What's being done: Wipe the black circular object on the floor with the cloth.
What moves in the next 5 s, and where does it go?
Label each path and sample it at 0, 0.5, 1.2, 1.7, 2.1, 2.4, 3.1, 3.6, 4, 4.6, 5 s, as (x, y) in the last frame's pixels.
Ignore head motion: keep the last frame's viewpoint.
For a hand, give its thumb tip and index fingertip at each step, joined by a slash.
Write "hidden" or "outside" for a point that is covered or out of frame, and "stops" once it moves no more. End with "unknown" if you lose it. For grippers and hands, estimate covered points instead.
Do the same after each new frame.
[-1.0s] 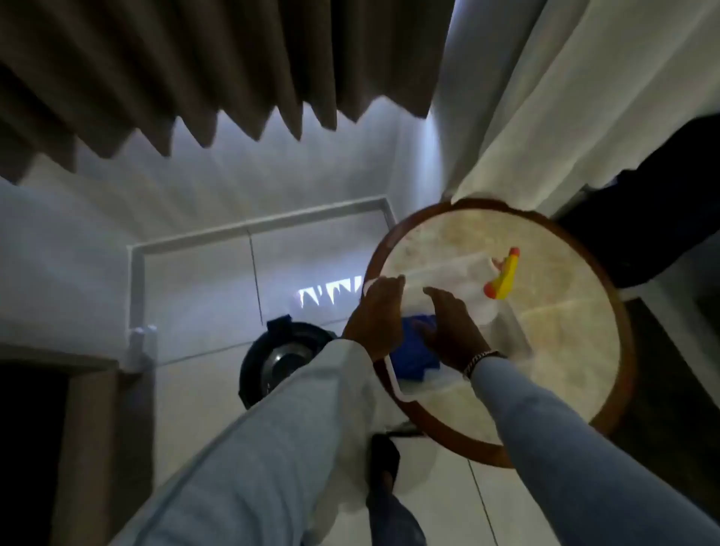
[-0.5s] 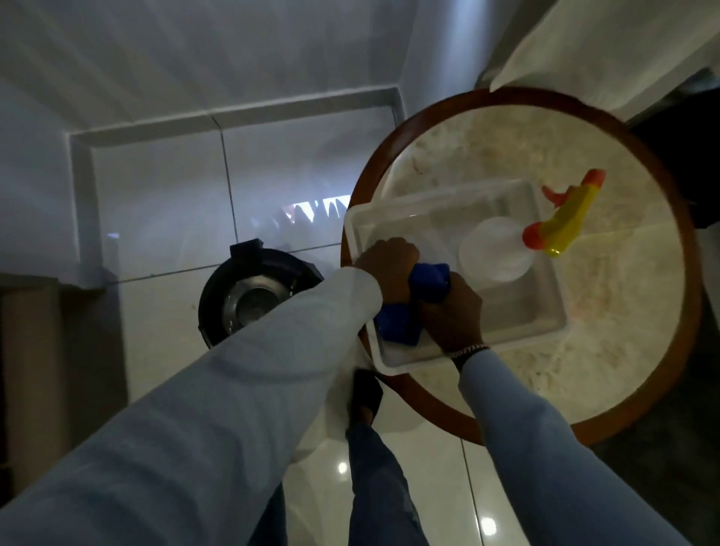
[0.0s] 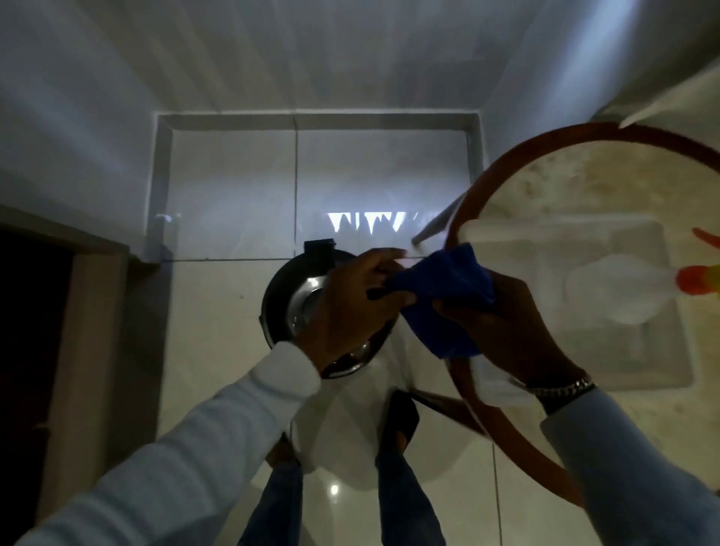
blue cloth: (443, 295) (350, 295) (353, 303) (348, 316) (342, 341) (325, 302) (344, 315) (316, 320) (320, 316) (318, 304) (322, 304)
left hand: (411, 294)/(405, 256) (300, 355)/(294, 279) (301, 351)/(300, 277) (301, 352)/(299, 277) (301, 351)/(298, 276) (301, 348)/(297, 276) (301, 349)/(297, 276) (300, 343)/(289, 278) (330, 343)/(333, 311) (318, 326)/(317, 300) (313, 293)/(310, 272)
right hand: (442, 304)/(443, 287) (346, 317)/(349, 281) (330, 313)/(350, 283) (320, 327)/(337, 297) (315, 362)/(328, 326) (296, 313)/(314, 282) (320, 329)/(334, 297) (350, 291)/(357, 267) (348, 295)/(352, 275) (345, 296)/(351, 272) (343, 296)/(351, 273)

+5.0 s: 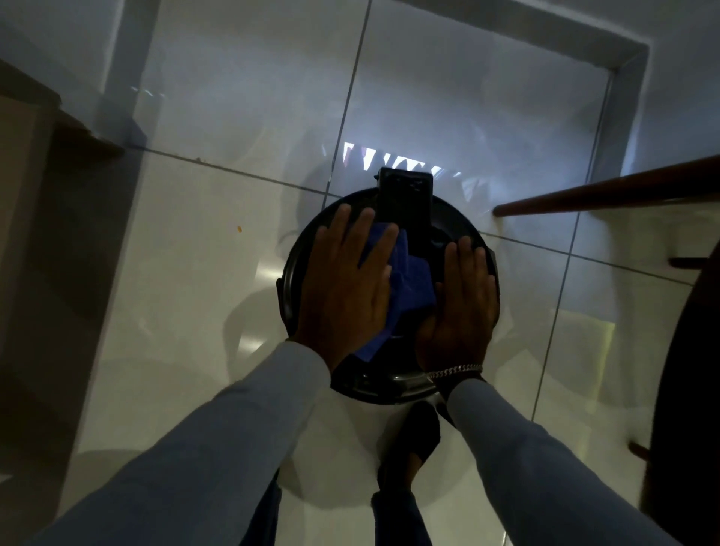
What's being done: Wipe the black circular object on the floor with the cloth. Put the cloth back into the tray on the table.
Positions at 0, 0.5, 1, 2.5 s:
blue cloth: (389, 286) (377, 308) (382, 335) outside
left hand: (386, 266)/(386, 227) (364, 299)/(367, 256) (372, 337)/(331, 291) outside
right hand: (433, 283)/(455, 246) (438, 284)/(454, 248) (458, 289)/(469, 255) outside

